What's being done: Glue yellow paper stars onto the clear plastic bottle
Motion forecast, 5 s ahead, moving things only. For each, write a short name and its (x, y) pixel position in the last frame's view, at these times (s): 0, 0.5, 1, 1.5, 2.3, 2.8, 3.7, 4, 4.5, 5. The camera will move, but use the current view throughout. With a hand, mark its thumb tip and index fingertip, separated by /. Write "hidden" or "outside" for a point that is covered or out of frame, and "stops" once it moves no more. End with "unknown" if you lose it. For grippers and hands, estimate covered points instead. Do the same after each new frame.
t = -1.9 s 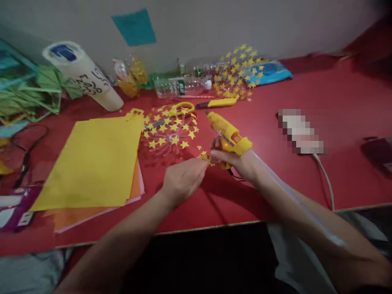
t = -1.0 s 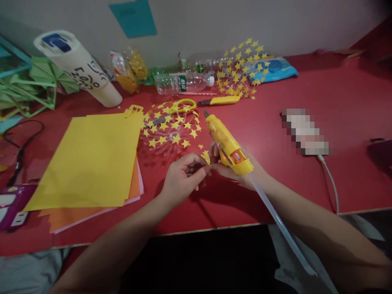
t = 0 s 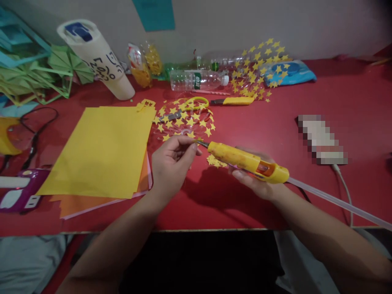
yellow hot glue gun: (246, 161) (248, 161) (248, 162) (247, 161) (237, 150) (234, 143) stops
small yellow paper star: (198, 141) (197, 141) (197, 142) (199, 143) (213, 158) (208, 168) (192, 154) (193, 152) stops
left hand: (195, 145)/(196, 146) (195, 145)/(195, 148) (194, 145)/(195, 147) (193, 146)/(198, 147) (212, 162)/(209, 164) (206, 174)/(206, 180) (182, 151)/(190, 146) stops
right hand: (225, 170)/(232, 177) (224, 168)/(226, 173) (223, 169)/(228, 173) (223, 167)/(235, 173) (240, 150)/(235, 148) (214, 168)/(212, 171) (196, 149)/(198, 156) stops

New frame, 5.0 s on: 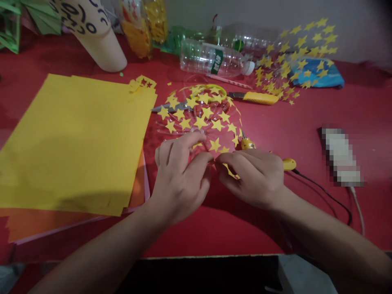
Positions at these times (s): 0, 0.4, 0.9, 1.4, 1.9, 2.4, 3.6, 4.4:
left hand: (198, 165)/(211, 159) (202, 158)/(207, 158) (199, 157)/(210, 158) (173, 130)/(164, 104) (167, 122)/(165, 114) (162, 124)/(150, 129) (224, 181)/(221, 185) (224, 178)/(223, 186)
right hand: (220, 160)/(218, 168) (222, 172)/(215, 173) (223, 173)/(214, 169) (234, 139)/(238, 126) (240, 132)/(231, 110) (262, 142)/(253, 138) (235, 173)/(232, 178) (273, 166)/(264, 158)

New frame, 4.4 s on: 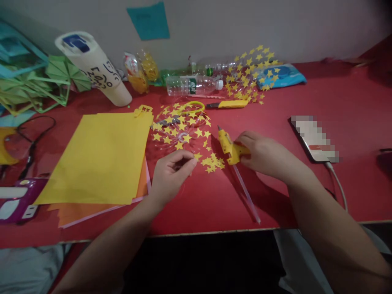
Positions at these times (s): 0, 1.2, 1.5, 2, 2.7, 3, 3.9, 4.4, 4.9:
yellow hot glue gun: (230, 148) (240, 159) (240, 159) (241, 159) (235, 143) (233, 146) (232, 141) stops
small yellow paper star: (198, 156) (191, 151) (191, 151) (191, 150) (205, 163) (203, 164) (204, 158) (203, 154) (202, 152)
left hand: (194, 160)/(194, 166) (188, 156)/(189, 162) (188, 156)/(189, 162) (187, 156)/(188, 163) (201, 167)/(201, 175) (202, 166)/(200, 171) (196, 164)/(196, 169) (197, 170)/(201, 149) (194, 168)/(201, 151)
right hand: (245, 153)/(237, 148) (226, 172)/(219, 170) (225, 171)/(212, 166) (225, 171)/(215, 168) (247, 151)/(239, 144) (238, 149)/(230, 146) (208, 155)/(210, 163) (206, 151)/(212, 158) (204, 148)/(207, 154)

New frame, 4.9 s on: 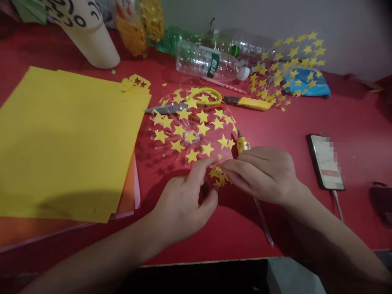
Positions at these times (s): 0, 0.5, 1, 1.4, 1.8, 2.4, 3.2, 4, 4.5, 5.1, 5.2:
yellow hot glue gun: (244, 147) (244, 147) (244, 147) (244, 147) (244, 147) (244, 147) (244, 147) (244, 147) (244, 147) (243, 155) (242, 154)
left hand: (207, 188)/(216, 163) (208, 187)/(216, 162) (210, 185)/(216, 162) (211, 185)/(216, 162) (212, 183)/(215, 162) (204, 183)/(213, 156) (213, 186)/(213, 185) (230, 191)/(225, 200) (227, 195)/(224, 207) (223, 193)/(220, 204) (221, 191)/(219, 202)
right hand: (227, 165)/(226, 171) (224, 164)/(224, 170) (232, 172)/(226, 174) (229, 176)/(222, 173) (226, 172)/(219, 167) (253, 165)/(238, 166) (224, 174)/(227, 181) (237, 188)/(232, 184) (234, 195)/(230, 195) (261, 167)/(252, 157) (262, 166)/(253, 157)

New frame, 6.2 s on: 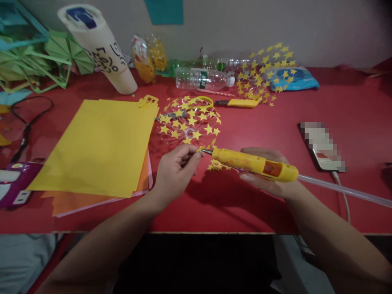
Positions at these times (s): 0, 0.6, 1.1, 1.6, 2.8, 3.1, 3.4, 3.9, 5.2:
yellow hot glue gun: (254, 163) (252, 164) (252, 163) (264, 155) (229, 142) stops
small yellow paper star: (200, 149) (201, 149) (201, 149) (205, 150) (215, 161) (208, 159) (203, 152) stops
left hand: (199, 154)/(201, 160) (198, 153)/(200, 161) (198, 153)/(200, 160) (199, 156)/(203, 163) (206, 163)/(206, 171) (195, 160)/(201, 150) (196, 163)/(202, 150) (195, 159)/(204, 149) (195, 159)/(202, 151)
right hand: (234, 174)/(245, 179) (233, 174)/(247, 179) (232, 174)/(246, 178) (241, 159)/(252, 162) (220, 161)/(220, 165) (212, 155)/(212, 160) (207, 152)/(206, 156) (207, 149)/(206, 154) (209, 156)/(203, 153)

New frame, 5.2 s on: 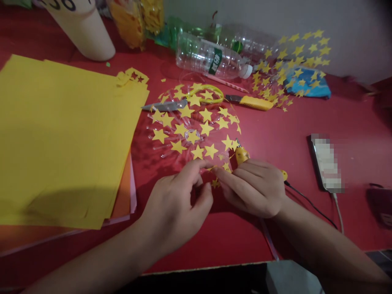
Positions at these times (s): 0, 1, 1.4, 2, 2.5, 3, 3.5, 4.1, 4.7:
cut clear plastic bottle with yellow stars: (195, 129) (210, 140) (191, 127) (199, 122) (234, 121) (216, 126) (211, 128) (215, 127) (206, 131)
left hand: (202, 182)/(211, 168) (191, 173)/(201, 167) (155, 144)/(146, 118) (203, 140)/(180, 120) (222, 157)/(197, 141) (223, 158)/(197, 142) (226, 160)/(199, 144) (225, 161)/(194, 142) (222, 167)/(194, 139)
right hand: (222, 178)/(214, 175) (259, 163)/(244, 164) (254, 144)/(269, 129) (236, 153)/(245, 131) unknown

